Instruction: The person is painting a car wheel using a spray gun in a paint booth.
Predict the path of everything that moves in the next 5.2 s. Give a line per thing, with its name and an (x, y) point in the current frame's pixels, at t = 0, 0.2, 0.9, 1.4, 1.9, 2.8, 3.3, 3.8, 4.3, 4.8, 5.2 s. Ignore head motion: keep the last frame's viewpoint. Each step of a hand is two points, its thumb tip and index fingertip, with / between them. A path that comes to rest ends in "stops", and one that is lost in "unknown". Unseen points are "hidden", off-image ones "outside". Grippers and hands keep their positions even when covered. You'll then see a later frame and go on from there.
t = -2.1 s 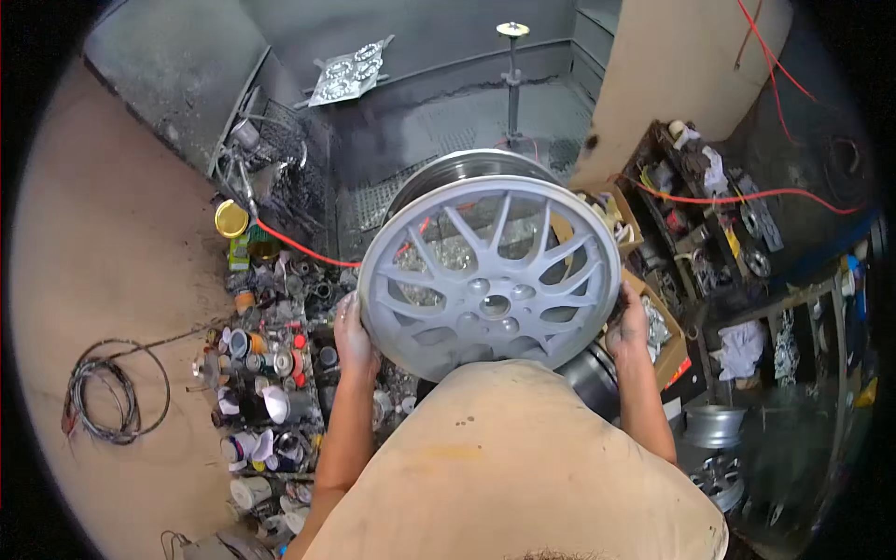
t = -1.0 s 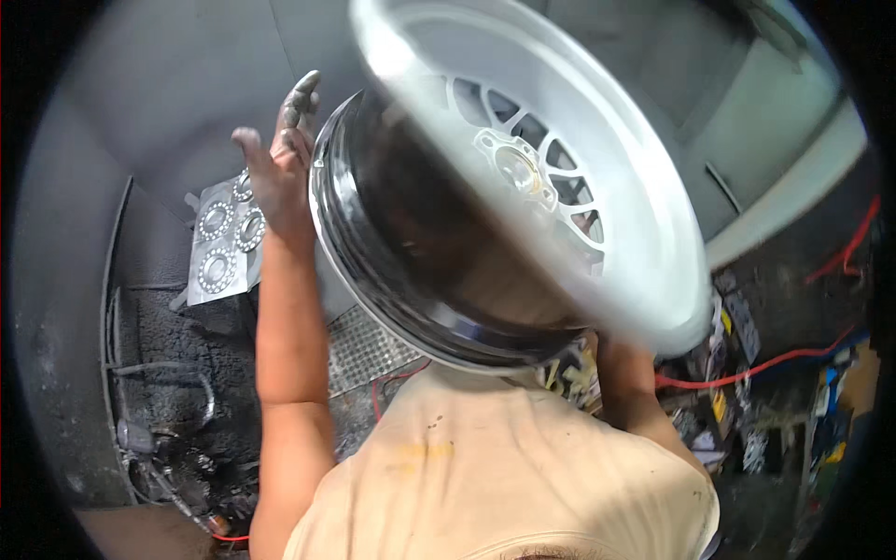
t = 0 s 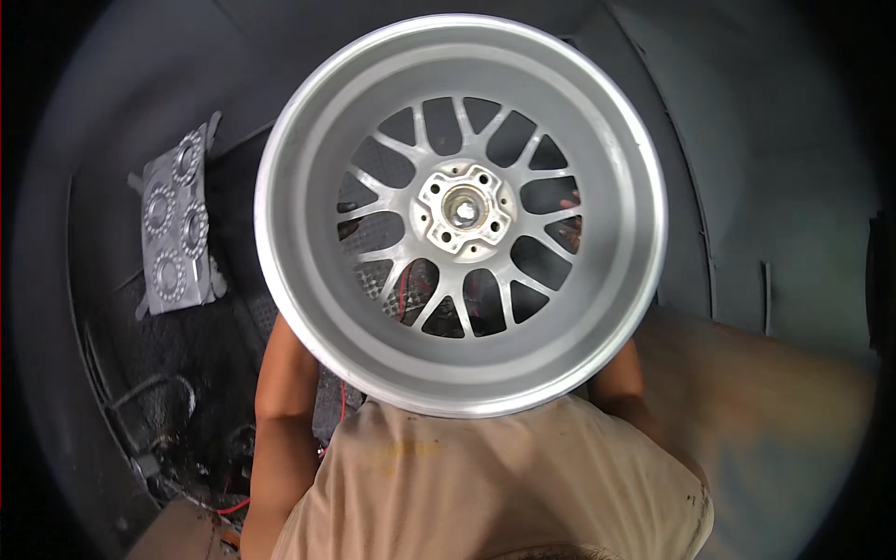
silver multi-spoke car wheel: (462, 213) (457, 215) (339, 335) stops
spray gun with dull metal cup: (151, 473) (151, 473) (151, 473) (151, 473) (146, 404) (272, 541) (295, 516) (312, 467) stops
red air hose: (235, 507) (235, 507) (235, 507) (235, 507) (235, 507) (329, 508) (359, 499) (371, 484) (371, 481) (375, 476) (379, 465)
left hand: (327, 232)/(358, 230) (320, 229)/(349, 229) (358, 478)/(359, 463) (358, 527)/(355, 521) (336, 548)/(340, 544) (316, 550)/(310, 541) (358, 534)/(357, 531) (386, 518)/(384, 518) (387, 525)/(384, 524) (382, 520)/(381, 520) (380, 514)/(378, 515)
right hand: (605, 283)/(595, 279) (595, 269)/(586, 267) (421, 341)/(435, 345) (165, 470)/(175, 461) (162, 422)/(155, 409) (265, 517)/(266, 511) (303, 511)/(299, 503) (333, 467)/(320, 460) (334, 466)/(333, 459) (285, 408)/(285, 403) (291, 418)/(288, 406)

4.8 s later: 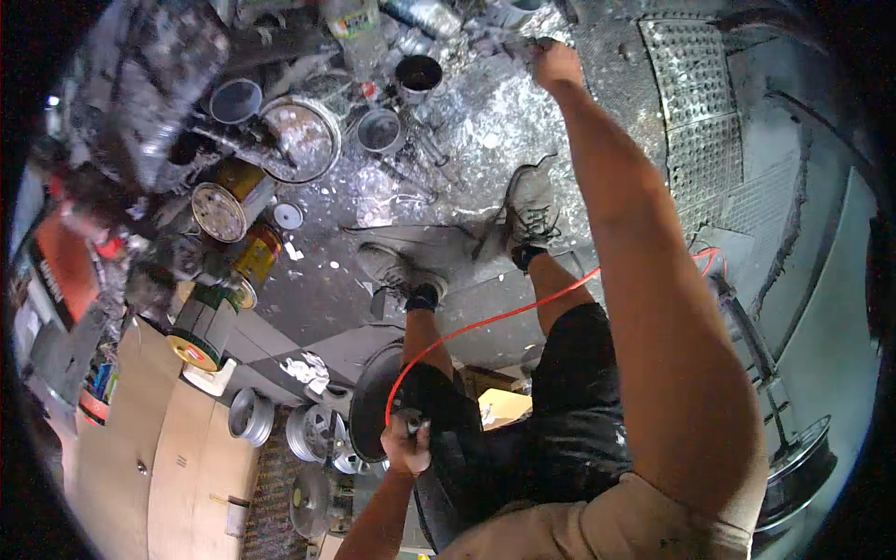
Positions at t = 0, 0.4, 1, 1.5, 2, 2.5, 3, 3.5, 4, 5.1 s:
spray gun with light grey cup: (524, 28) (547, 26) (549, 101) (799, 390) hidden hidden hidden hidden hidden hidden
red air hose: (483, 322) (511, 322) (502, 324) (571, 407) (701, 542) outside outside hidden hidden hidden
left hand: (429, 418)/(420, 410) (446, 411)/(436, 404) (448, 413)/(437, 405) (568, 456)/(566, 429) (749, 543)/(773, 504) outside unknown
right hand: (556, 47)/(560, 47) (562, 80)/(578, 68) (533, 135)/(548, 124) (722, 338)/(715, 319) unknown

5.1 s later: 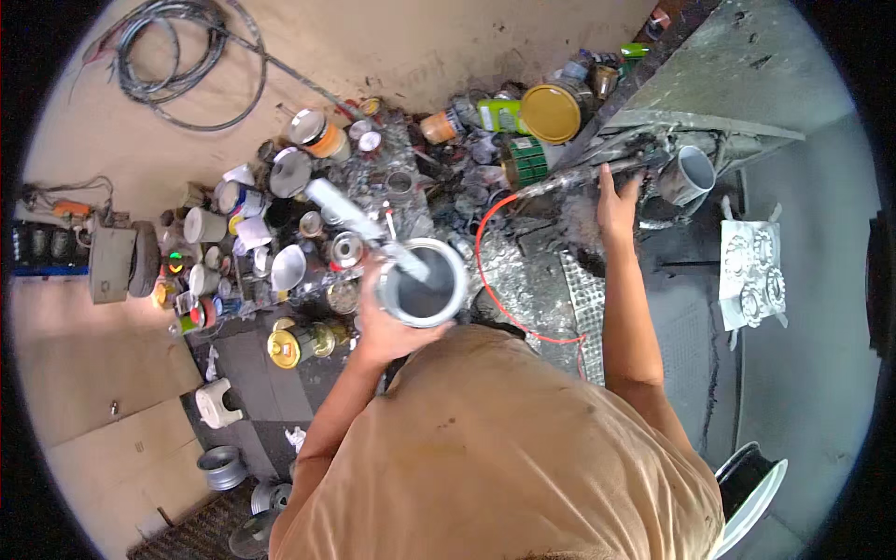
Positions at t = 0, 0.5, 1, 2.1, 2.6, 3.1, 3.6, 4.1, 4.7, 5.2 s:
open orange-labelled can of grey paint: (421, 283) (433, 377) (405, 388) (620, 256) (663, 151) (668, 126) (674, 115) (665, 152) (375, 180) (369, 166)
flat grey stirring stick: (367, 230) (423, 345) (412, 431) (725, 305) (787, 206) (783, 210) (771, 202) (757, 151) (417, 159) (386, 160)
left hand: (444, 321)/(391, 256) (436, 403)/(430, 359) (422, 408)/(389, 378) (599, 282)/(636, 231) (674, 180)/(716, 120) (676, 162)/(724, 133) (678, 157)/(729, 134) (680, 171)/(651, 82) (397, 199)/(348, 160) (371, 186)/(344, 148)
right hand: (601, 164)/(630, 167) (431, 350)/(446, 338) (423, 411)/(428, 403) (701, 283)/(689, 274) (777, 184)/(755, 187) (769, 186)/(747, 190) (762, 181)/(743, 181) (735, 162)/(720, 141) (628, 328)/(625, 332) (568, 446)/(567, 449)

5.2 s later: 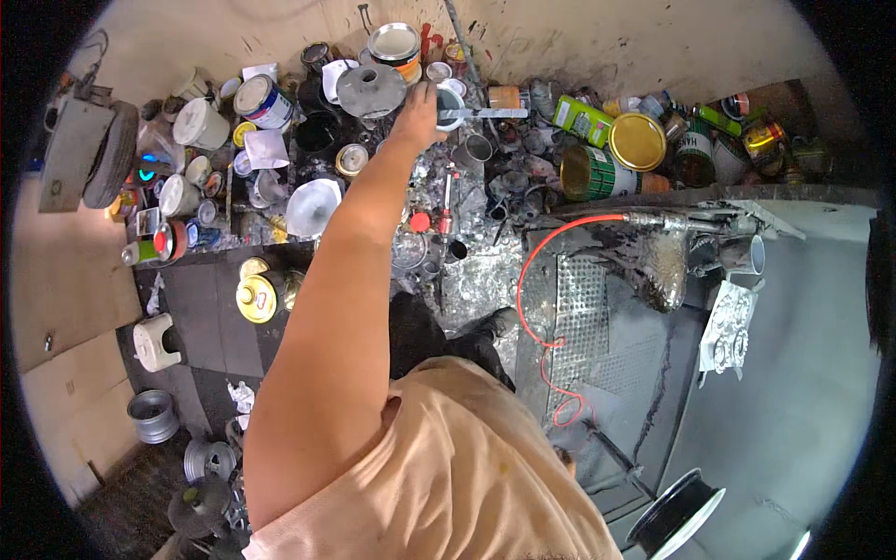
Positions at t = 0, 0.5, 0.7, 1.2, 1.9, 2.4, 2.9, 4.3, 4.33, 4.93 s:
open orange-labelled can of grey paint: (444, 109) (412, 119) stops
flat grey stirring stick: (484, 113) (443, 104) stops
small red can with silver top: (383, 205) (383, 205) (381, 201) (493, 289) (778, 302) (782, 272) (778, 266) (389, 209) stops
left hand: (436, 132)/(422, 78) (420, 193)/(398, 153) (398, 218)/(369, 178) (483, 312)/(494, 247) (542, 355)/(540, 330) (535, 347)/(527, 326) (496, 362)/(489, 336) (270, 316)/(263, 304) (268, 313)/(261, 299) (291, 292)/(290, 286)
right hand: (554, 444)/(551, 447) (525, 434)/(526, 433) (523, 415)/(527, 408) (500, 348)/(534, 308) (756, 308)/(795, 301) (773, 277)/(796, 257) (765, 272)/(787, 257) (410, 262)/(431, 228) (418, 281)/(438, 242) (477, 405)/(491, 392)

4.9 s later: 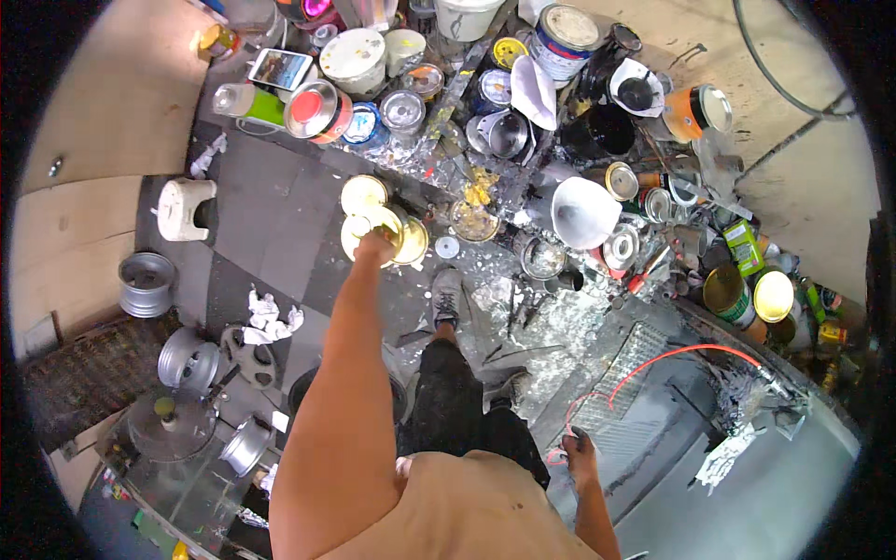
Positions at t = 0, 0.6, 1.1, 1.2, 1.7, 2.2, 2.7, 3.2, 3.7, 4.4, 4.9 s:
large green can with gold lid: (372, 235) (533, 394) (654, 500) (671, 505) (756, 478) (766, 473) (763, 496) (760, 502) (759, 502) (742, 507) (641, 455)
left hand: (385, 244)/(382, 235) (541, 408)/(531, 395) (653, 530)/(656, 510) (669, 534)/(674, 514) (753, 507)/(764, 486) (770, 490)/(776, 469) (772, 509)/(775, 494) (769, 514)/(772, 502) (770, 511)/(773, 497) (768, 514)/(766, 502) (661, 461)/(645, 446)
right hand: (564, 442)/(573, 430) (554, 429)/(550, 423) (627, 502)/(624, 484) (638, 504)/(638, 487) (716, 496)/(713, 475) (725, 505)/(718, 497) (719, 539)/(708, 534) (715, 544)/(705, 539) (716, 544)/(706, 539) (710, 526)/(710, 504) (623, 449)/(603, 429)

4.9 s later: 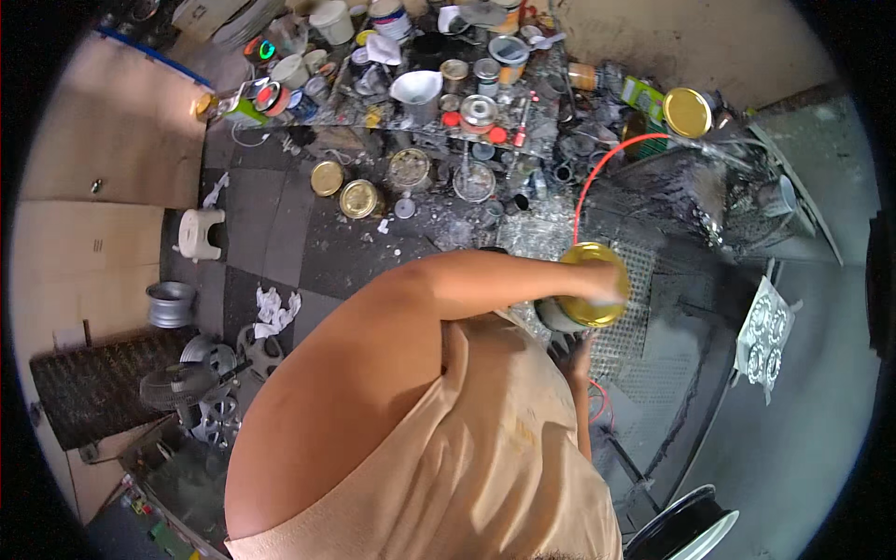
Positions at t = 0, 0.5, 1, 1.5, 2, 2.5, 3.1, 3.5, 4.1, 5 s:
spray gun with light grey cup: (767, 190) (767, 190) (767, 190) (767, 190) (764, 183) (763, 189) (758, 197) (750, 267) (692, 352) (634, 373)
large green can with gold lid: (585, 288) (408, 207) (370, 170) (368, 168) (368, 168) (368, 168) (368, 168) (368, 168) hidden hidden
left hand: (627, 304)/(602, 295) (431, 224)/(425, 222) (371, 187)/(375, 182) (410, 228)/(413, 217) (426, 274)/(422, 260) (464, 260)/(458, 245) (485, 273)/(484, 254) (505, 271)/(508, 255) (587, 366)/(612, 350) (558, 365)/(582, 334)
right hand: (601, 333)/(579, 323) (486, 342)/(484, 351) (459, 341)/(465, 352) (577, 286)/(588, 287) (740, 152)/(745, 183) (749, 155)/(741, 182) (739, 174)/(734, 177) (723, 251)/(726, 247) (648, 333)/(649, 331) (513, 493)/(500, 484)

